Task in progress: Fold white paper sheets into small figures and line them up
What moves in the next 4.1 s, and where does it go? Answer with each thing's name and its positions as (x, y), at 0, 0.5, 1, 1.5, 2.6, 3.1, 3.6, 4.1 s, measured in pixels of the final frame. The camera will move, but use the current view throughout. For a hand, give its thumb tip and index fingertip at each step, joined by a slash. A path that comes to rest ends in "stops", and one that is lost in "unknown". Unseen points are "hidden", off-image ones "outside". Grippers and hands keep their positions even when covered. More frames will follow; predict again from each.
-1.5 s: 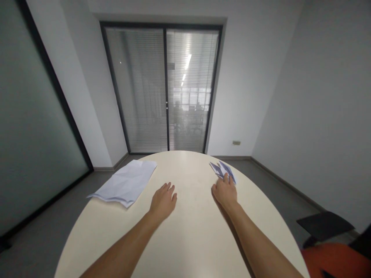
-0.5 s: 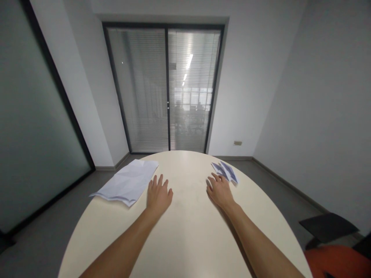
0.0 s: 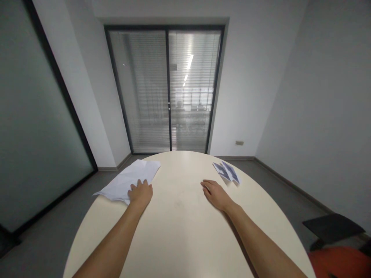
white paper sheet: (130, 181) (131, 180) (131, 179) (139, 177) (180, 178) (185, 178) (185, 166) (176, 184)
thin stack of white paper: (129, 182) (130, 182) (130, 182) (138, 179) (177, 180) (180, 182) (176, 180) (135, 177)
left hand: (149, 185)/(145, 184) (150, 184)/(145, 184) (145, 184)/(146, 184) (150, 184)/(151, 183) (178, 195)/(180, 195) (172, 190)/(171, 170) (172, 194)/(178, 193) (156, 190)/(154, 185)
right hand: (205, 188)/(200, 184) (204, 188)/(200, 184) (204, 188)/(200, 185) (203, 188)/(199, 185) (191, 191)/(193, 192) (195, 183)/(194, 188) (201, 178)/(198, 177) (197, 189)/(191, 190)

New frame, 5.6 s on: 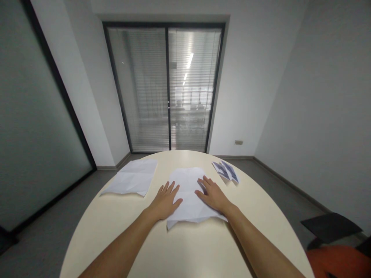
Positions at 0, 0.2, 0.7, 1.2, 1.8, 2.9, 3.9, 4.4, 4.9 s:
white paper sheet: (191, 196) (190, 194) (195, 188) (196, 168) (191, 203) (193, 211) (186, 215) (192, 204) (185, 192)
left hand: (181, 200)/(179, 187) (180, 199)/(179, 187) (175, 191)/(173, 176) (175, 182)/(173, 174) (175, 193)/(176, 182) (188, 209)/(192, 196) (183, 199)/(183, 188) (194, 215)/(191, 194) (184, 200)/(185, 188)
right hand: (196, 192)/(198, 180) (201, 186)/(202, 173) (208, 182)/(210, 183) (216, 170)/(213, 169) (204, 190)/(200, 192) (194, 193)/(196, 181) (185, 202)/(184, 188) (192, 191)/(194, 182) (186, 199)/(187, 186)

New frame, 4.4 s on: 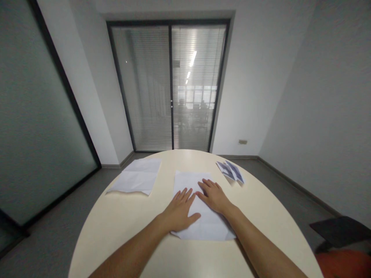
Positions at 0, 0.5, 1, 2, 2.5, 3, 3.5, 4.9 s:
white paper sheet: (197, 205) (190, 193) (193, 189) (193, 184) (192, 184) (193, 182) (191, 178) (194, 180)
left hand: (200, 216)/(196, 195) (189, 201)/(190, 189) (196, 222)/(196, 194) (195, 209)/(194, 192) (191, 205)/(192, 193) (187, 202)/(189, 191) (181, 188)/(180, 191) (176, 183)/(175, 183)
right hand: (198, 192)/(199, 183) (192, 200)/(192, 186) (195, 195)/(197, 183) (195, 210)/(192, 189) (198, 213)/(191, 191) (201, 196)/(196, 190) (205, 193)/(202, 189) (211, 183)/(213, 185)

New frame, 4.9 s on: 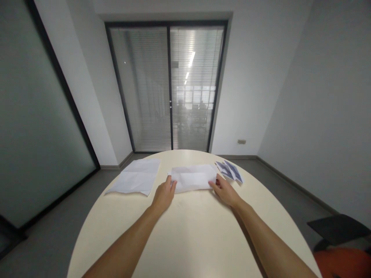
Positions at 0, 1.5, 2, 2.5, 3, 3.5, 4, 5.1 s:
white paper sheet: (193, 179) (191, 191) (197, 201) (193, 204) (195, 203) (190, 198) (193, 197) (193, 193)
left hand: (175, 182)/(174, 182) (186, 200)/(188, 189) (192, 210)/(196, 196) (193, 202)/(193, 195) (191, 202)/(190, 189) (187, 198)/(186, 187) (192, 204)/(188, 188) (192, 209)/(191, 191)
right hand: (210, 182)/(212, 184) (210, 188)/(205, 174) (192, 196)/(190, 186) (194, 197)/(192, 185) (198, 192)/(203, 181) (190, 200)/(190, 186) (198, 191)/(203, 181) (201, 189)/(201, 183)

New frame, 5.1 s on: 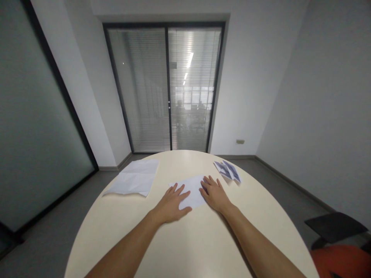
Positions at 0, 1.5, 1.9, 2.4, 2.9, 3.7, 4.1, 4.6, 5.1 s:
white paper sheet: (192, 193) (189, 186) (189, 184) (190, 182) (189, 188) (195, 201) (194, 198) (184, 186) (184, 186)
left hand: (190, 209)/(190, 192) (187, 198)/(185, 190) (184, 197)/(185, 194) (174, 182)/(176, 180) (170, 179)/(168, 173) (187, 203)/(192, 198) (191, 215)/(194, 199) (184, 197)/(186, 193) (181, 194)/(184, 193)
right hand: (200, 189)/(199, 183) (195, 197)/(190, 191) (199, 192)/(194, 189) (203, 184)/(201, 183) (205, 177)/(208, 167) (193, 198)/(187, 192) (199, 190)/(195, 186) (194, 197)/(189, 194) (196, 192)/(196, 195)

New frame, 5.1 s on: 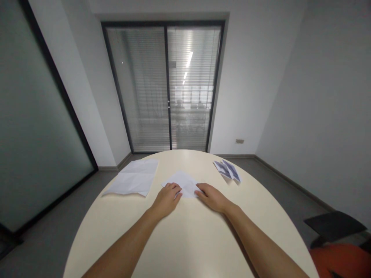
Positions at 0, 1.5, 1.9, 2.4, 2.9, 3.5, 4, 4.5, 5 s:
left hand: (181, 193)/(183, 192) (185, 199)/(189, 196) (188, 203)/(193, 200) (186, 203)/(193, 198) (187, 201)/(193, 196) (186, 201)/(193, 195) (185, 202)/(190, 195) (186, 202)/(190, 197) (188, 199)/(189, 198)
right hand: (196, 191)/(195, 195) (191, 196)/(191, 185) (191, 195)/(188, 185) (198, 191)/(200, 181) (191, 197)/(188, 186) (192, 195)/(186, 189) (195, 191)/(191, 187) (198, 189)/(194, 188) (190, 200)/(186, 195)

